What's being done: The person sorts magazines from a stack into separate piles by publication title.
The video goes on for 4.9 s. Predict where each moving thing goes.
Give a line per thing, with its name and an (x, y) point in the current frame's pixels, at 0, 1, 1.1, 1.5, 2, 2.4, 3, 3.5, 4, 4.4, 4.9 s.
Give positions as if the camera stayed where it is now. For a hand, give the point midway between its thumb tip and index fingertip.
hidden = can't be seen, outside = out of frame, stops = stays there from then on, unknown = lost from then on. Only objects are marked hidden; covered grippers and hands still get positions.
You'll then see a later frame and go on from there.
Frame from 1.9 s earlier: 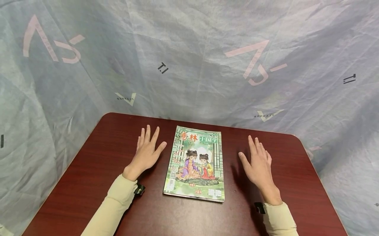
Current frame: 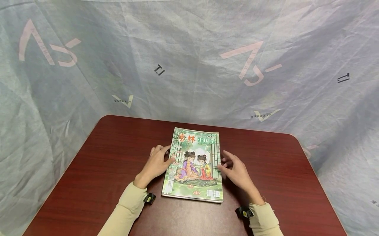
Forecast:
green magazine with two girls on the cover: (194, 163) (196, 162) (197, 162) (197, 162) (197, 162) (199, 162) (204, 163) (215, 162) (232, 164) (244, 168) (255, 170)
left hand: (173, 152) (176, 153) (176, 153) (176, 152) (173, 154) (175, 154) (179, 156) (189, 154) (206, 157) (219, 160) (230, 165)
right hand: (221, 158) (220, 161) (221, 161) (222, 159) (222, 158) (224, 158) (227, 159) (239, 158) (257, 158) (269, 162) (280, 164)

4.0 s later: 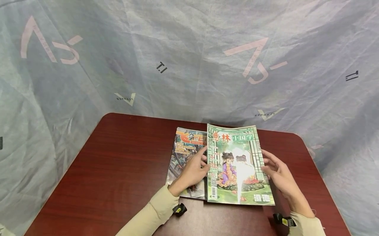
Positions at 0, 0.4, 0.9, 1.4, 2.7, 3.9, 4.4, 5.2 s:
green magazine with two girls on the cover: (236, 163) (248, 167) (259, 170) (266, 171) stops
left hand: (209, 156) (222, 159) (233, 164) (241, 168) (249, 171) (228, 160) (193, 147) (173, 143)
right hand: (262, 158) (273, 161) (285, 163) (290, 165) (290, 171) (276, 161) (254, 156) (232, 154)

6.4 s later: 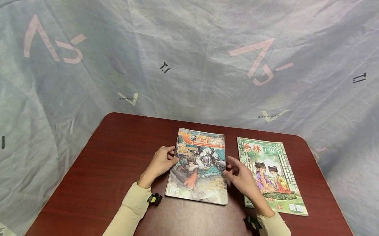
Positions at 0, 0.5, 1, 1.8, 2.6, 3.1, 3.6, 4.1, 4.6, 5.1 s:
magazine with orange title and fantasy artwork: (199, 165) (199, 165) (201, 165) (202, 164) (199, 163) (188, 158) (175, 153) (156, 154) (143, 156) (140, 156)
left hand: (176, 153) (176, 153) (178, 154) (179, 155) (176, 153) (165, 149) (154, 145) (136, 145) (122, 146) (118, 146)
right hand: (226, 165) (224, 168) (226, 168) (228, 164) (225, 161) (213, 155) (199, 150) (179, 151) (164, 152) (161, 154)

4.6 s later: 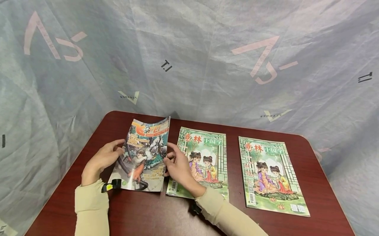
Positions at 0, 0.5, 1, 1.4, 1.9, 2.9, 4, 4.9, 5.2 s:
left hand: (123, 145) (119, 144) (118, 145) (117, 145) (118, 145) (141, 136) (176, 145) (175, 150) (176, 153)
right hand: (165, 151) (163, 153) (163, 155) (162, 159) (159, 162) (174, 155) (219, 154) (227, 155) (227, 157)

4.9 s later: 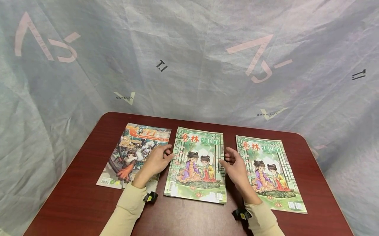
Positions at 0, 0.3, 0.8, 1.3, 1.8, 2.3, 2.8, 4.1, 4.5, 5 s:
green magazine with two girls on the cover: (198, 163) (198, 163) (198, 163) (198, 163) (201, 163) (201, 163) (202, 162) (215, 161) (227, 163) (244, 166)
left hand: (172, 150) (173, 153) (175, 154) (175, 155) (176, 155) (178, 155) (178, 155) (189, 154) (200, 156) (217, 160)
right hand: (225, 154) (224, 156) (222, 159) (222, 160) (223, 159) (225, 158) (226, 157) (242, 153) (254, 154) (272, 159)

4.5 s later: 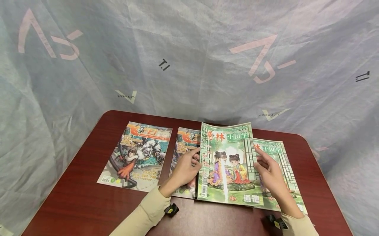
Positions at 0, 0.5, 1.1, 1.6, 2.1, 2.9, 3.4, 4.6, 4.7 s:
green magazine with two girls on the cover: (229, 163) (245, 166) (264, 171) (273, 172) stops
left hand: (201, 156) (218, 160) (236, 166) (250, 171) (250, 172) (254, 175) (255, 177) (227, 162) (221, 158)
right hand: (256, 155) (273, 160) (291, 164) (299, 165) (298, 168) (298, 169) (297, 169) (283, 161) (277, 159)

